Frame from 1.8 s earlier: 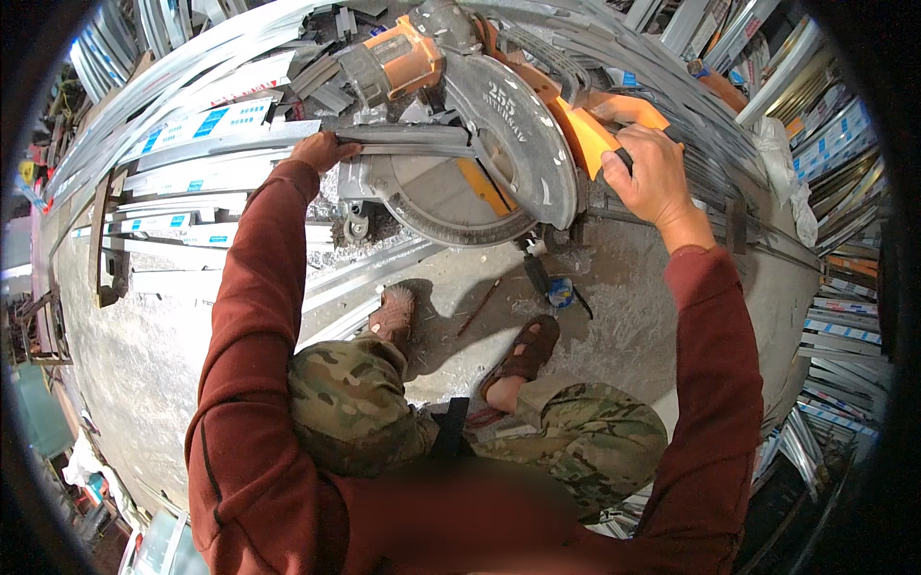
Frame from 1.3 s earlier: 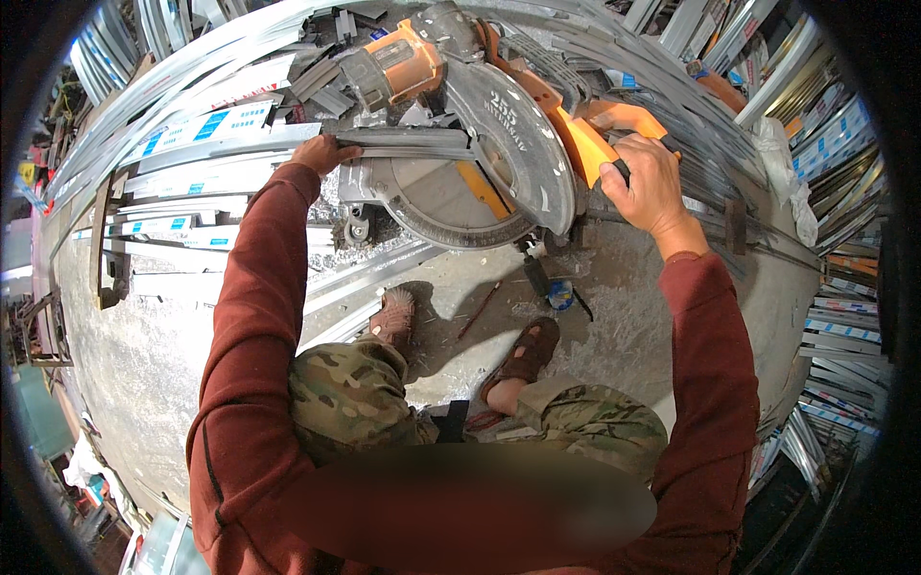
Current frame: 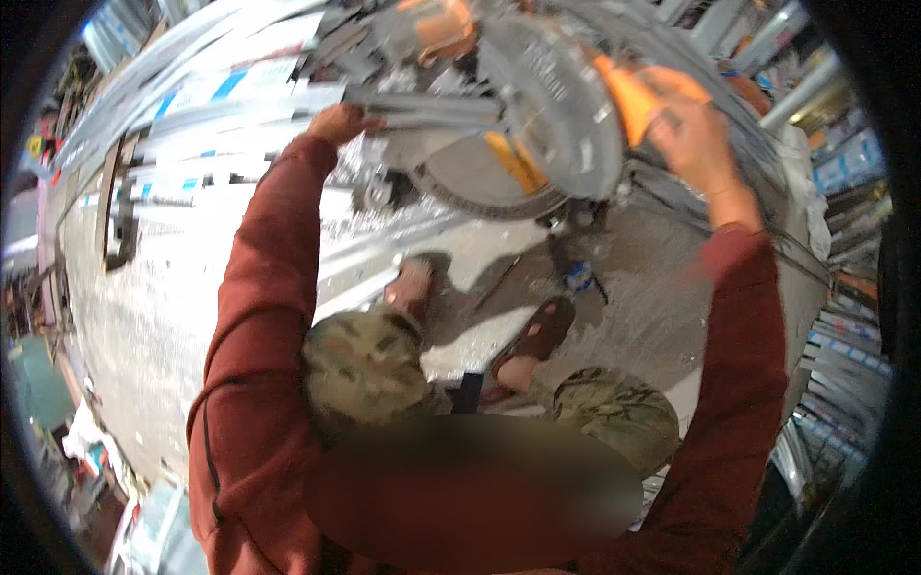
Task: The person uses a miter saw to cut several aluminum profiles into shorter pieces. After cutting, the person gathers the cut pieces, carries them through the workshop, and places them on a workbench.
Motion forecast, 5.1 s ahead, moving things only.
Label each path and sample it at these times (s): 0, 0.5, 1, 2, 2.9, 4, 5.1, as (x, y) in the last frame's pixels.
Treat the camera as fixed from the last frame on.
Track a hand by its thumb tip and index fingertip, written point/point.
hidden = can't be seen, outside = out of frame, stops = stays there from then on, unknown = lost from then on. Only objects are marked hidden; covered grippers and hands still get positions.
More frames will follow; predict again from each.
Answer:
orange and gray miter saw: (547, 93) (585, 93) (581, 88) (549, 89) (557, 96) (560, 114) (557, 87)
long aluminum profile: (367, 119) (314, 287) hidden hidden hidden hidden hidden
long aluminum profile: hidden (322, 260) (348, 241) (361, 126) (384, 109) stops
left hand: (384, 120)/(358, 122) (321, 286)/(309, 290) (348, 246)/(345, 235) (384, 128)/(348, 135) (401, 113)/(378, 107) (397, 114)/(373, 108) (401, 115)/(373, 115)
right hand: (654, 119)/(659, 107) (722, 83)/(715, 68) (707, 76)/(712, 80) (668, 75)/(668, 70) (659, 131)/(671, 130) (648, 170)/(664, 168) (661, 111)/(665, 103)

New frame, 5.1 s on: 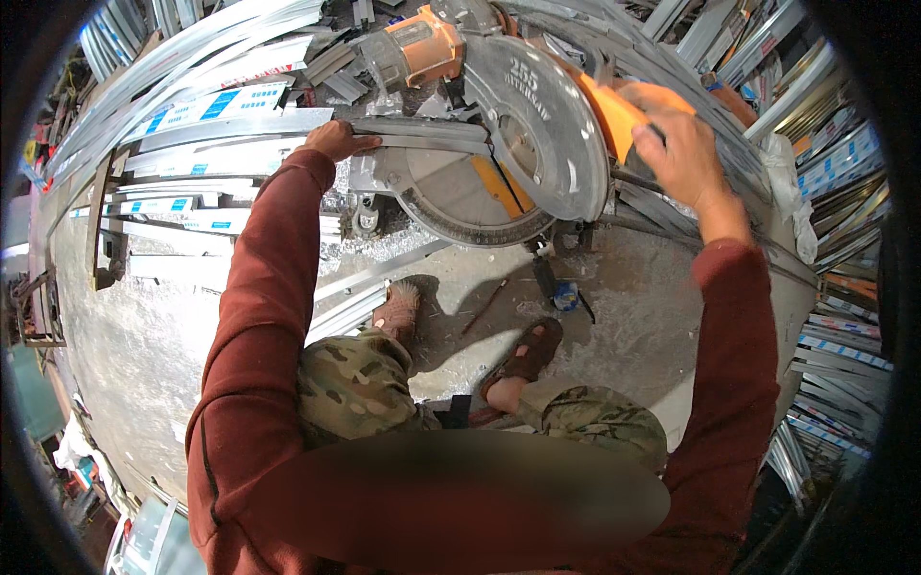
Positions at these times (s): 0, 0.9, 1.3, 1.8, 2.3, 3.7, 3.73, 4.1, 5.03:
orange and gray miter saw: (532, 112) (531, 105) (531, 121) (532, 131) (533, 132) (555, 109) (558, 110) (578, 106) (540, 114)
long aluminum profile: (363, 139) (365, 139) (366, 138) (362, 139) (363, 138) (298, 280) (297, 295) hidden hidden
long aluminum profile: (353, 279) (353, 279) (353, 279) (353, 279) (353, 279) (353, 279) (348, 281) (309, 299) (316, 260)
left hand: (379, 143)/(352, 143) (381, 142)/(351, 145) (381, 142)/(350, 142) (379, 141)/(346, 143) (381, 141)/(350, 143) (311, 270)/(292, 275) (309, 287)/(291, 291) (320, 304)/(313, 301) (327, 265)/(317, 251)
right hand: (635, 131)/(640, 121) (636, 90)/(630, 79) (633, 142)/(640, 137) (625, 171)/(643, 170) (623, 180)/(642, 177) (681, 90)/(676, 77) (691, 95)/(685, 82) (705, 92)/(701, 81) (658, 90)/(658, 88)

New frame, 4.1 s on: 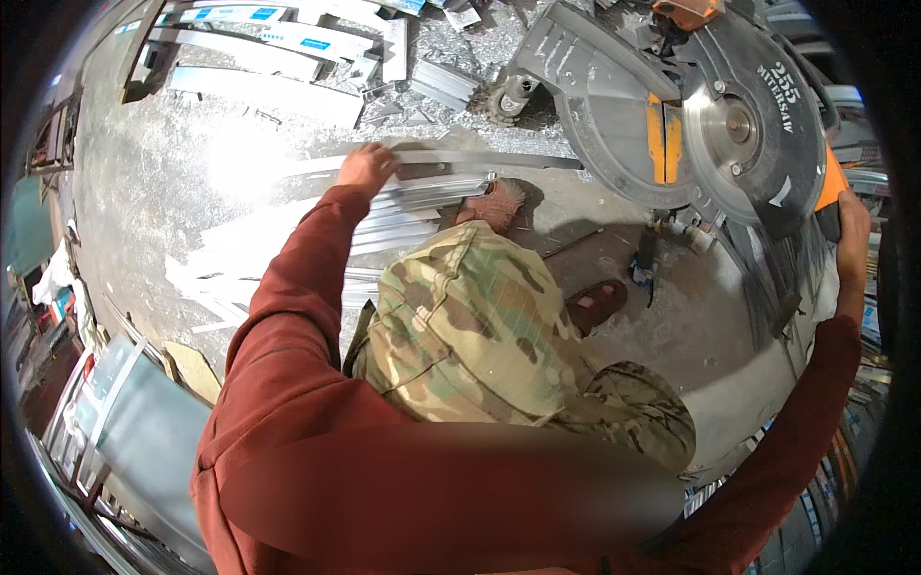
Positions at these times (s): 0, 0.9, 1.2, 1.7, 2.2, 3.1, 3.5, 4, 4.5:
long aluminum profile: (391, 158) (440, 118) (525, 27) (552, 21) (554, 23) (553, 24) (551, 23) (549, 23) (538, 25)
left hand: (398, 168)/(389, 162) (436, 128)/(427, 109) (529, 41)/(500, 18) (559, 36)/(510, 21) (552, 31)/(513, 25) (545, 30)/(504, 20) (545, 30)/(503, 18) (545, 32)/(508, 19) (535, 33)/(512, 20)
right hand: (844, 199)/(843, 187) (833, 183)/(827, 175) (832, 183)/(825, 170) (826, 190)/(822, 171) (798, 214)/(801, 218) (772, 229)/(779, 234) (768, 230)/(776, 233) (787, 216)/(793, 215) (836, 161)/(824, 141)

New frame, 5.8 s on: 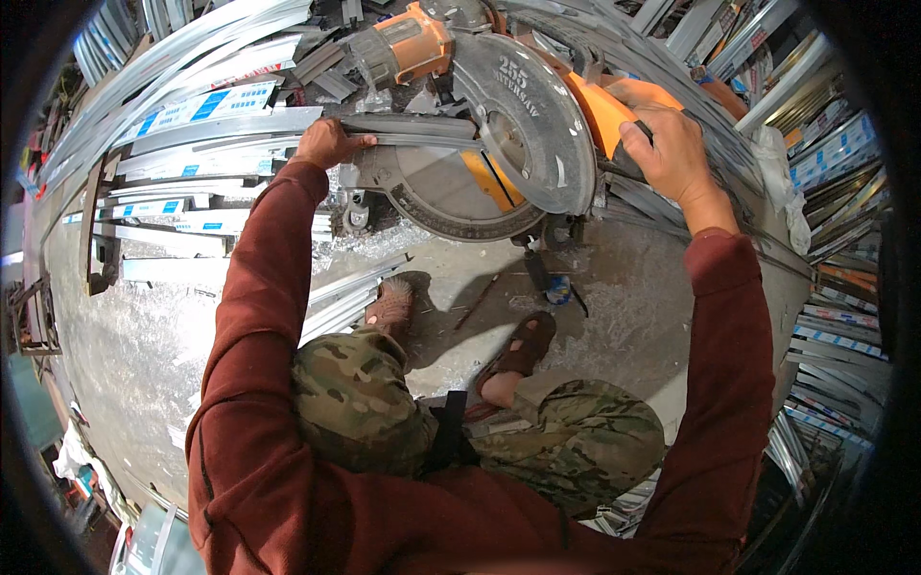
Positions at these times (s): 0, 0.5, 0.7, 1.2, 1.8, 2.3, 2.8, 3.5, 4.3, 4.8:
orange and gray miter saw: (521, 111) (522, 117) (522, 121) (523, 124) (524, 124) (537, 102) (568, 95) (557, 96) (514, 105) (518, 111)
long aluminum profile: (358, 138) (359, 135) (358, 135) (356, 136) (359, 138) (288, 257) (287, 312) hidden hidden hidden
long aluminum profile: hidden hidden hidden hidden hidden hidden hidden (302, 293) (347, 142) (350, 135)
left hand: (377, 142)/(341, 142) (380, 140)/(337, 141) (380, 139)/(338, 141) (378, 139)/(336, 141) (380, 140)/(341, 141) (305, 253)/(282, 261) (291, 306)/(279, 318) (303, 296)/(297, 291) (363, 143)/(338, 130) (363, 136)/(336, 138)
right hand: (623, 127)/(626, 118) (620, 148)/(636, 148) (618, 160)/(635, 159) (614, 171)/(631, 170) (618, 170)/(635, 166) (667, 77)/(660, 65) (693, 83)/(689, 73) (683, 80)/(680, 72) (631, 77)/(633, 79) (627, 116)/(625, 103)

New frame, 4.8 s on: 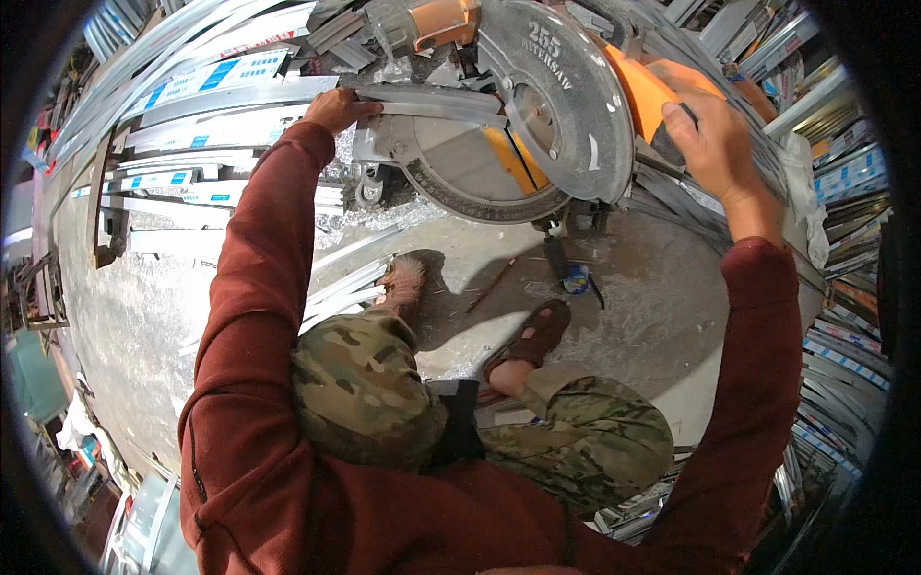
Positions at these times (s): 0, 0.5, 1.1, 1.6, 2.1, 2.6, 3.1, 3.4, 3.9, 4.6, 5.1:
orange and gray miter saw: (550, 89) (552, 100) (556, 109) (558, 110) (557, 108) (551, 63) (551, 64) (552, 74) (554, 89) (554, 98) (554, 103)
right hand: (668, 107)/(666, 93) (656, 150)/(674, 152) (651, 169)/(664, 164) (649, 175)/(663, 169) (650, 168)/(665, 162) (672, 45)/(666, 38) (670, 49)/(664, 50) (671, 74)/(660, 55) (664, 119)/(664, 105) (652, 156)/(670, 157) (650, 167)/(667, 166)

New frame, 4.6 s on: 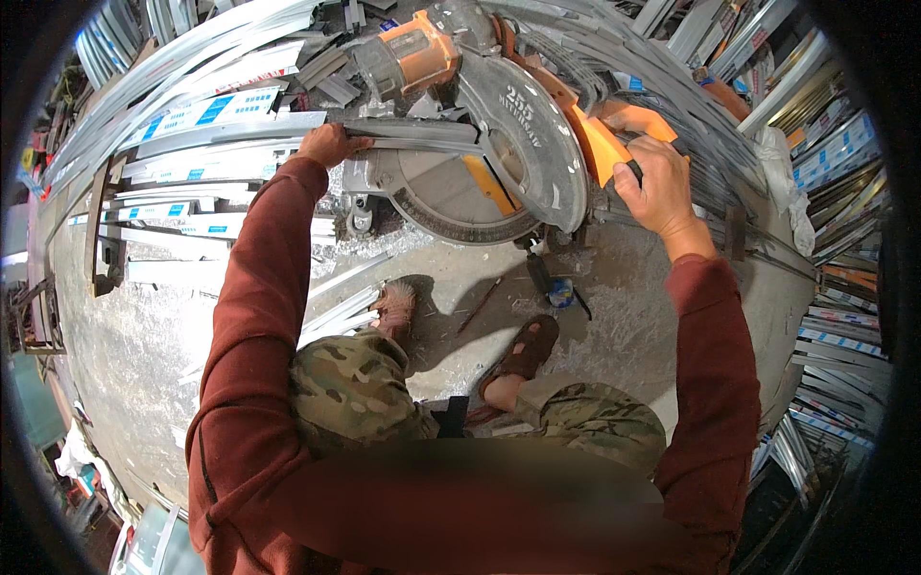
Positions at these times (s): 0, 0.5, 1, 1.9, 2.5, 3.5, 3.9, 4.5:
orange and gray miter saw: (521, 122) (521, 127) (523, 127) (556, 101) (519, 108) (520, 115) (521, 124) (524, 133)
long aluminum profile: hidden hidden hidden (312, 296) (325, 209) (354, 141) stops
left hand: (369, 141)/(343, 142) (374, 142)/(343, 142) (372, 144)/(345, 144) (315, 303)/(308, 288) (330, 211)/(324, 207) (373, 141)/(338, 146) stops
right hand: (614, 166)/(633, 165) (614, 176)/(631, 173) (615, 170)/(632, 165) (683, 81)/(682, 75) (633, 78)/(623, 70) (623, 125)/(624, 109) (619, 156)/(633, 153) (613, 178)/(628, 173)

